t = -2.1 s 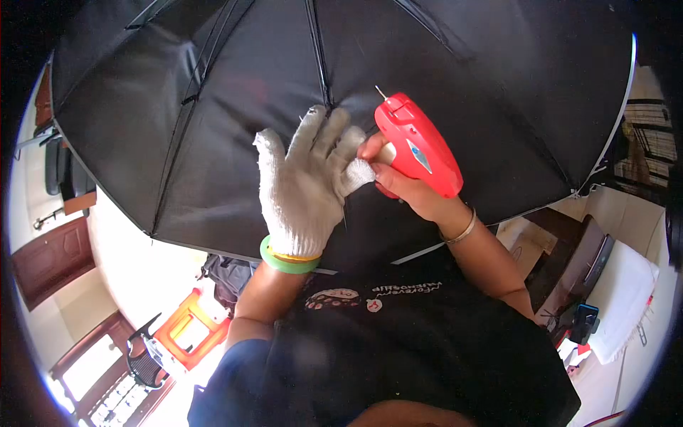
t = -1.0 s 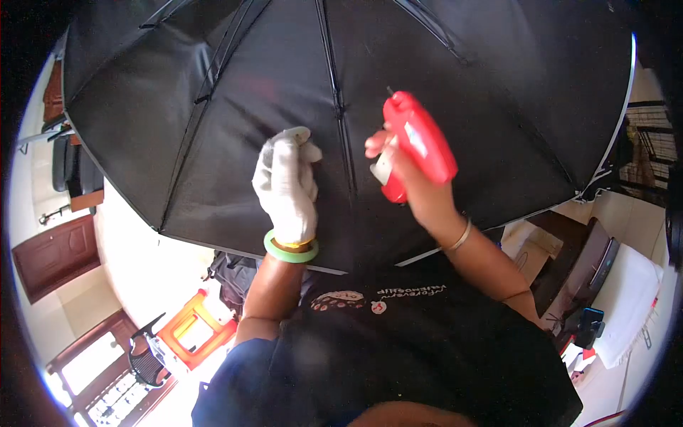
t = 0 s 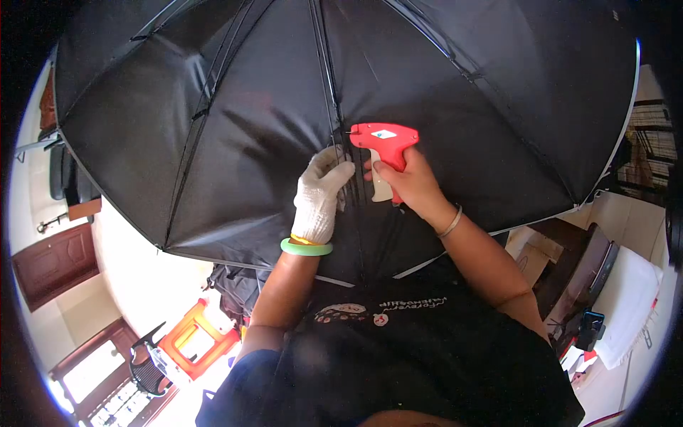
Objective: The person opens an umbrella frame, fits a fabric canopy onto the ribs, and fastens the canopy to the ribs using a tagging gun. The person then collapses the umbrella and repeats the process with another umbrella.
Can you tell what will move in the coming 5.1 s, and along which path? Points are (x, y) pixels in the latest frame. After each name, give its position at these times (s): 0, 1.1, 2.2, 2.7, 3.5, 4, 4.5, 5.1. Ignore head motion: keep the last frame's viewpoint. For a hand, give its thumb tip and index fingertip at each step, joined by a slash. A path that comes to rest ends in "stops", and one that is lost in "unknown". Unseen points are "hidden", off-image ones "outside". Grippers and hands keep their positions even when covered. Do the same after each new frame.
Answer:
red tagging gun: (386, 144) (458, 161) (439, 151) (376, 128) (377, 134) (371, 130) (459, 183) (468, 274)
black umbrella with grey trim: (341, 107) (336, 90) (318, 90) (330, 100) (333, 103) (329, 103) (585, 253) (585, 253)
left hand: (347, 165)/(344, 153) (381, 189)/(344, 139) (195, 111)/(188, 81) (338, 155)/(332, 141) (338, 161)/(336, 146) (341, 157)/(343, 143) (369, 231)/(296, 163) (475, 276)/(476, 256)
right hand: (377, 164)/(375, 151) (438, 192)/(427, 164) (426, 169)/(420, 157) (368, 139)/(359, 134) (367, 151)/(363, 146) (359, 150)/(356, 149) (453, 212)/(431, 187) (568, 289)/(574, 273)

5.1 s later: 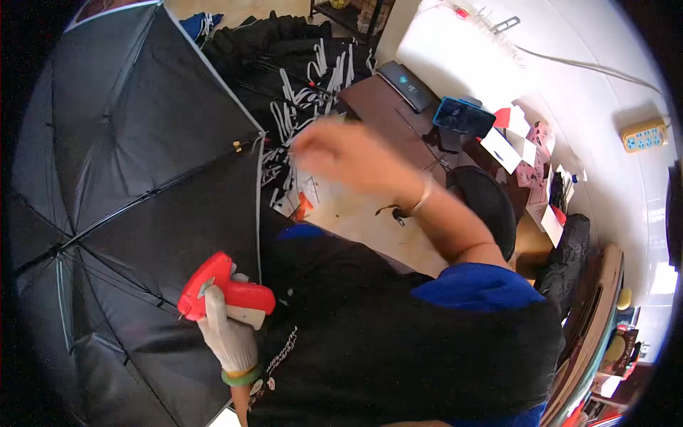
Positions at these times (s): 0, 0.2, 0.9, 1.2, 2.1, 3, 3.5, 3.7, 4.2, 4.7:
red tagging gun: (222, 288) (249, 282) (266, 281) (257, 282) (190, 304) (160, 310) (204, 235) (222, 259) (272, 250) (427, 112)
left hand: (211, 288)/(222, 271) (229, 274)/(251, 259) (248, 272)/(268, 258) (240, 274)/(260, 258) (195, 305)/(161, 290) (137, 321)/(149, 286) (198, 308)/(203, 291) (201, 305)/(201, 285) (224, 265)/(223, 241) (152, 321)/(147, 307)
right hand: (302, 175)/(298, 160) (486, 103)/(489, 102) (499, 130)/(506, 130) (514, 128)/(518, 128) (191, 314)/(167, 308) (213, 264)/(207, 258) (215, 274)/(206, 259) (223, 283)/(209, 271) (274, 271)/(257, 253) (416, 128)/(407, 102)

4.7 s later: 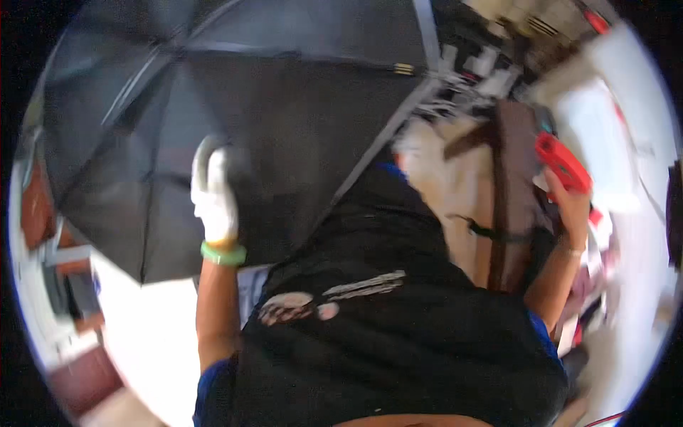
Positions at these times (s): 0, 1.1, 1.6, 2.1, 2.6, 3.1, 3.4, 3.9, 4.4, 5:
red tagging gun: (562, 165) (260, 131) (268, 138) (260, 135) (278, 88) (309, 113) (253, 102) (263, 131) (258, 124) (265, 129)
black umbrella with grey trim: (219, 112) (227, 120) (231, 121) (227, 125) (210, 120) (217, 123) (221, 121) (223, 121) (224, 123) (223, 131)
black strip of tag fasteners: hidden (236, 105) (240, 112) (233, 112) (254, 95) (282, 75) (211, 92) (227, 112) (230, 103) (240, 116)
left hand: (212, 155)/(214, 143) (240, 151)/(238, 148) (239, 154)/(239, 151) (238, 157)/(242, 151) (206, 156)/(186, 139) (147, 169)/(135, 149) (248, 147)/(225, 143) (235, 152)/(237, 149) (236, 154)/(239, 149) (246, 157)/(245, 154)
right hand: (547, 171)/(552, 146) (257, 145)/(252, 143) (267, 154)/(266, 151) (255, 148)/(255, 150) (267, 107)/(262, 110) (301, 128)/(296, 126) (258, 115)/(253, 112) (265, 146)/(265, 145) (253, 138)/(253, 139) (262, 140)/(261, 144)

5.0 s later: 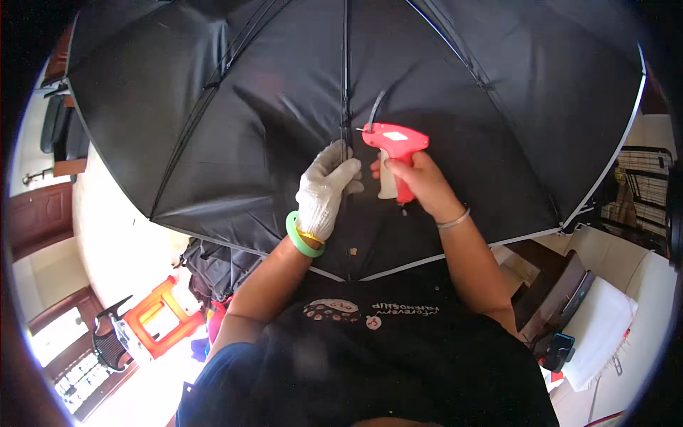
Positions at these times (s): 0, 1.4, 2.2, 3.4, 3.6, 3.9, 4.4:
red tagging gun: (397, 145) (577, 225) (544, 214) hidden hidden hidden hidden
black umbrella with grey trim: (345, 107) (359, 96) (364, 68) (360, 48) (347, 47) (355, 53) (355, 47)
black strip of tag fasteners: (378, 105) (618, 198) hidden hidden hidden hidden hidden
left hand: (357, 163)/(351, 148) (250, 123)/(268, 88) (334, 115)/(329, 97) (271, 141)/(236, 117) (273, 143)/(238, 119) (276, 142)/(245, 118) (278, 141)/(249, 116)
right hand: (387, 158)/(378, 155) (548, 217)/(548, 187) (518, 205)/(522, 177) unknown

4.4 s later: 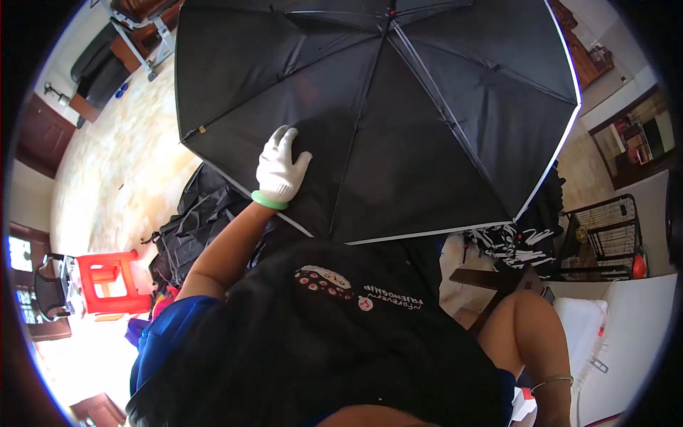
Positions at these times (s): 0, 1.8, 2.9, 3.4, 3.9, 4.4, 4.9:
black umbrella with grey trim: (374, 107) outside (546, 70) (438, 231) (533, 203) hidden hidden
right hand: outside (563, 266)/(581, 252) (406, 198)/(401, 198) (431, 298)/(452, 268) (528, 233)/(542, 237) (455, 122)/(461, 104) (282, 157)/(274, 146)

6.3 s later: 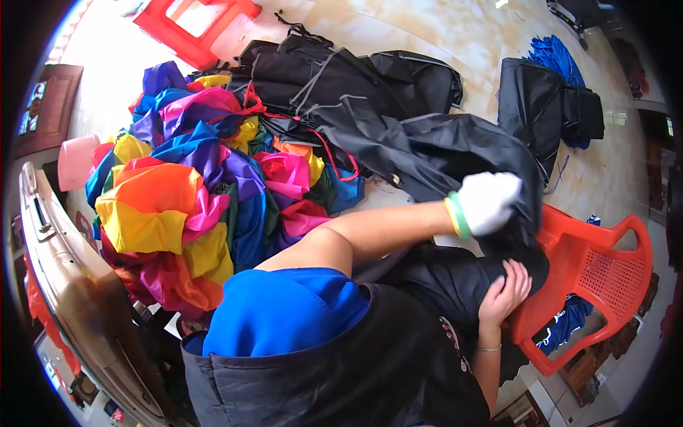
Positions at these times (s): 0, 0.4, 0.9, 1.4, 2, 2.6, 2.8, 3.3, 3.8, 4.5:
black umbrella with grey trim: (438, 155) (495, 213) (512, 246) (600, 324) (576, 425) hidden hidden hidden hidden hidden
left hand: (503, 209)/(511, 188) (591, 336)/(607, 316) (580, 412)/(605, 394) (457, 307)/(484, 277) (481, 307)/(507, 297) (614, 365)/(617, 357) unknown
right hand: (500, 274)/(508, 261) (499, 263)/(503, 255) (510, 288)/(515, 281) (542, 339)/(548, 331) outside outside (538, 425)/(549, 407) outside outside/(549, 424) outside/(564, 422)

